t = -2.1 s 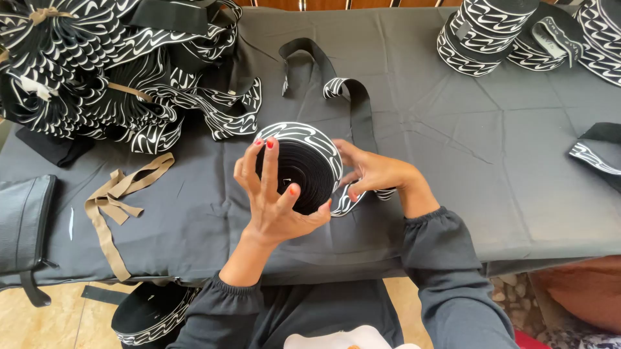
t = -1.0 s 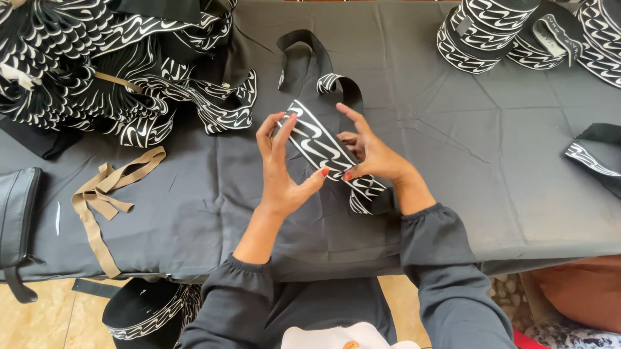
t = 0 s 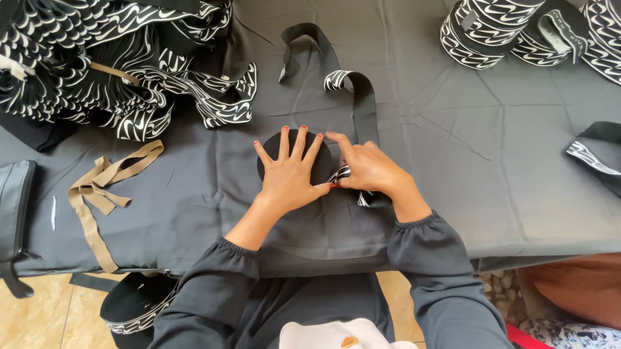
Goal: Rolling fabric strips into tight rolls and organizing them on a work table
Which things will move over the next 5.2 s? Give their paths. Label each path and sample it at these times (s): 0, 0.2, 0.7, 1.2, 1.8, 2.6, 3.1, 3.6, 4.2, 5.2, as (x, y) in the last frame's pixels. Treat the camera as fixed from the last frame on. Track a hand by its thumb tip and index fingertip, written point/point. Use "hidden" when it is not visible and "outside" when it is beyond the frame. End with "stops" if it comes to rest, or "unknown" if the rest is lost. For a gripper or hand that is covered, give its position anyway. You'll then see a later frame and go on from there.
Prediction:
roll of black elastic band with white pattern: (294, 163) (294, 165) (290, 170) (296, 175) (287, 179) stops
left hand: (330, 188)/(319, 138) (323, 191)/(322, 143) (324, 190)/(325, 153) (342, 217)/(333, 174) (321, 201)/(337, 178) (317, 206)/(337, 195) (316, 205)/(335, 198) (317, 205)/(335, 192) (321, 199)/(333, 179) (311, 210)/(333, 158)
right hand: (341, 186)/(328, 136) (392, 147)/(384, 142) (352, 174)/(347, 164) (355, 156)/(345, 159) (362, 134)/(361, 124) (419, 122)/(413, 106) (362, 172)/(364, 155) (350, 182)/(346, 177) (397, 117)/(379, 101) (321, 205)/(330, 176)

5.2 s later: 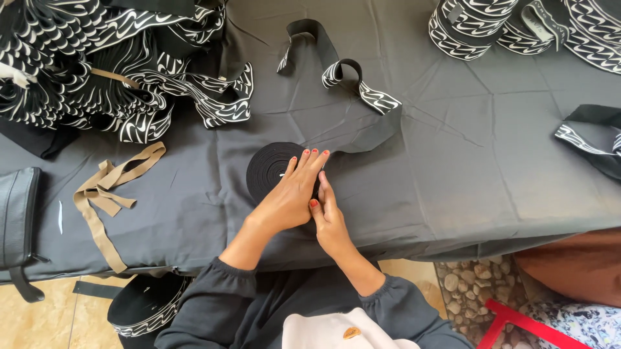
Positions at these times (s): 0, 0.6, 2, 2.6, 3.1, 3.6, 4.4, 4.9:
roll of black elastic band with white pattern: (283, 176) (283, 176) (300, 172) (292, 172) (279, 174) (292, 176) (281, 174) (276, 173)
left hand: (304, 207)/(324, 155) (294, 181)/(272, 152) (300, 169)/(298, 133) (337, 195)/(289, 148) (288, 224)/(299, 156) (312, 214)/(318, 160) (304, 203)/(318, 180) (312, 182)/(315, 170)
right hand: (314, 201)/(322, 172) (302, 192)/(321, 162) (329, 151)/(321, 151) (318, 143)/(314, 145) (314, 153)/(308, 150) (318, 148)/(315, 147) (315, 156)/(314, 156) (314, 153)/(312, 152)

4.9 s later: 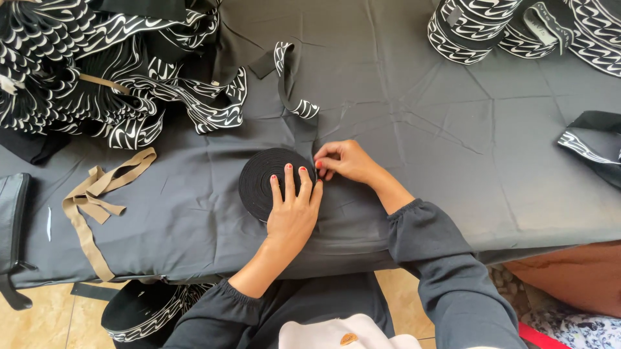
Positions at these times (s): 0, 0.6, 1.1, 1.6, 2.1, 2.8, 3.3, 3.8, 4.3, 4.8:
roll of black elastic band with white pattern: (278, 184) (282, 181) (282, 183) (281, 183) (280, 182) (280, 182) (280, 181) (286, 174) stops
left hand: (314, 193)/(317, 181) (302, 216)/(316, 206) (310, 210)/(311, 208) (314, 208)/(312, 207) (317, 203)/(314, 204) (315, 203)/(314, 204) (304, 210)/(288, 174) (294, 216)/(297, 172) (296, 220)/(296, 173) (285, 180)/(262, 149)
right hand: (316, 163)/(314, 162) (346, 137)/(338, 112) (374, 116)/(383, 97) (430, 90)/(421, 94) (379, 114)/(408, 103) (329, 170)/(325, 167) (320, 166)/(318, 159) (328, 170)/(326, 161) (321, 155)/(332, 136) (324, 163)/(315, 144)

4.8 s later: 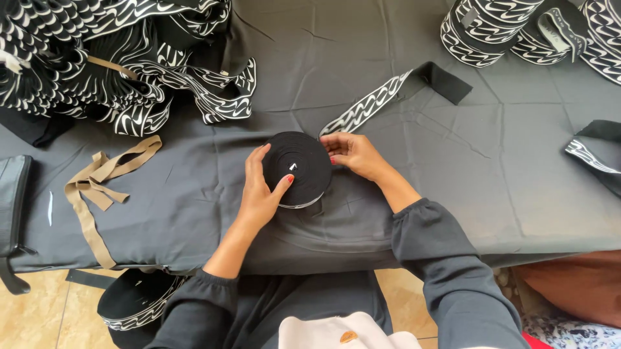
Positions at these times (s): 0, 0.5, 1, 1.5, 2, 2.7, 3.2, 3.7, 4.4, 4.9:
roll of black elastic band with white pattern: (294, 170) (304, 170) (300, 167) (301, 167) (304, 167) (299, 170) (298, 173) (304, 176) (306, 177) (300, 171)
left hand: (290, 177)/(268, 145) (296, 168)/(293, 122) (319, 195)/(279, 149) (294, 202)/(296, 131) (301, 179)/(275, 135) (287, 176)/(291, 131) (291, 174)/(284, 126) (316, 208)/(301, 145) (332, 212)/(314, 165) (295, 211)/(315, 167)
right hand: (329, 161)/(321, 141) (329, 153)/(324, 139) (327, 154)/(322, 138) (330, 150)/(326, 140) (329, 143)/(326, 140) (329, 149)/(326, 145) (326, 152)/(319, 151) (327, 146)/(324, 153) (326, 149)/(321, 154) (331, 150)/(324, 153)

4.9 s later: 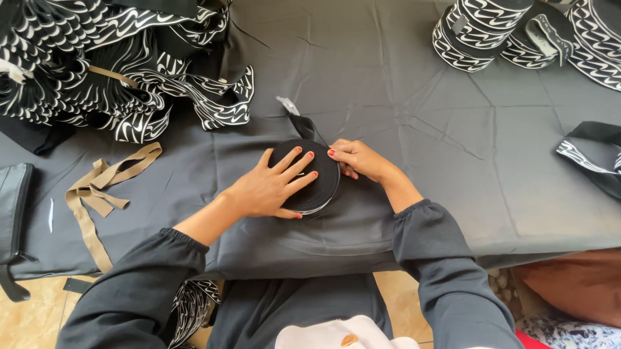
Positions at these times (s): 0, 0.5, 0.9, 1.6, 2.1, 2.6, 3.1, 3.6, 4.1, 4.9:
roll of black elastic band with white pattern: (302, 176) (302, 174) (302, 175) (301, 174) (306, 182) (306, 184) (301, 182) (303, 185) (278, 197) (269, 201)
left hand: (297, 216)/(316, 172) (332, 204)/(306, 168) (317, 211)/(308, 171) (330, 204)/(307, 170) (305, 226)/(315, 181) (310, 228)/(270, 171) (291, 224)/(260, 155) (296, 224)/(263, 189) (281, 187)/(266, 158) (316, 216)/(284, 165)
right hand: (332, 155)/(324, 158) (326, 155)/(321, 145) (326, 151)/(321, 143) (324, 154)/(318, 144) (324, 157)/(315, 147) (324, 158)/(310, 144) (327, 161)/(308, 144) (307, 173)/(302, 143) (322, 197)/(311, 165) (315, 195)/(314, 167)

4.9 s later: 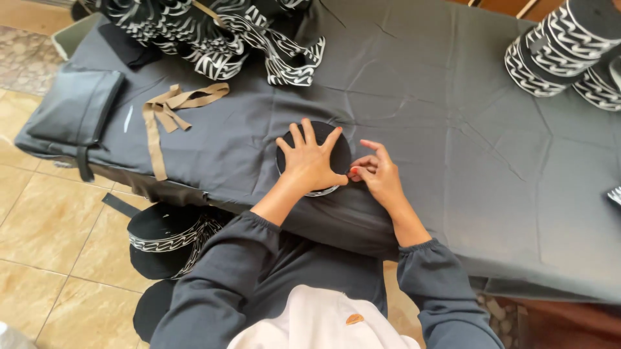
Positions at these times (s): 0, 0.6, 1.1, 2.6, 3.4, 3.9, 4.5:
roll of black elastic band with white pattern: (313, 158) (317, 156) (309, 143) (73, 269) (314, 140) (348, 147) (349, 148)
left hand: (351, 184)/(336, 129) (353, 175)/(338, 127) (339, 143)/(312, 97) (23, 269)/(45, 270) (343, 166)/(342, 105) (370, 179)/(371, 113) (342, 188)/(315, 136)
right hand: (355, 168)/(362, 142) (365, 161)/(368, 141) (364, 162)/(367, 144) (292, 191)/(287, 171) (347, 179)/(363, 151) (359, 186)/(381, 150) (358, 189)/(378, 138)

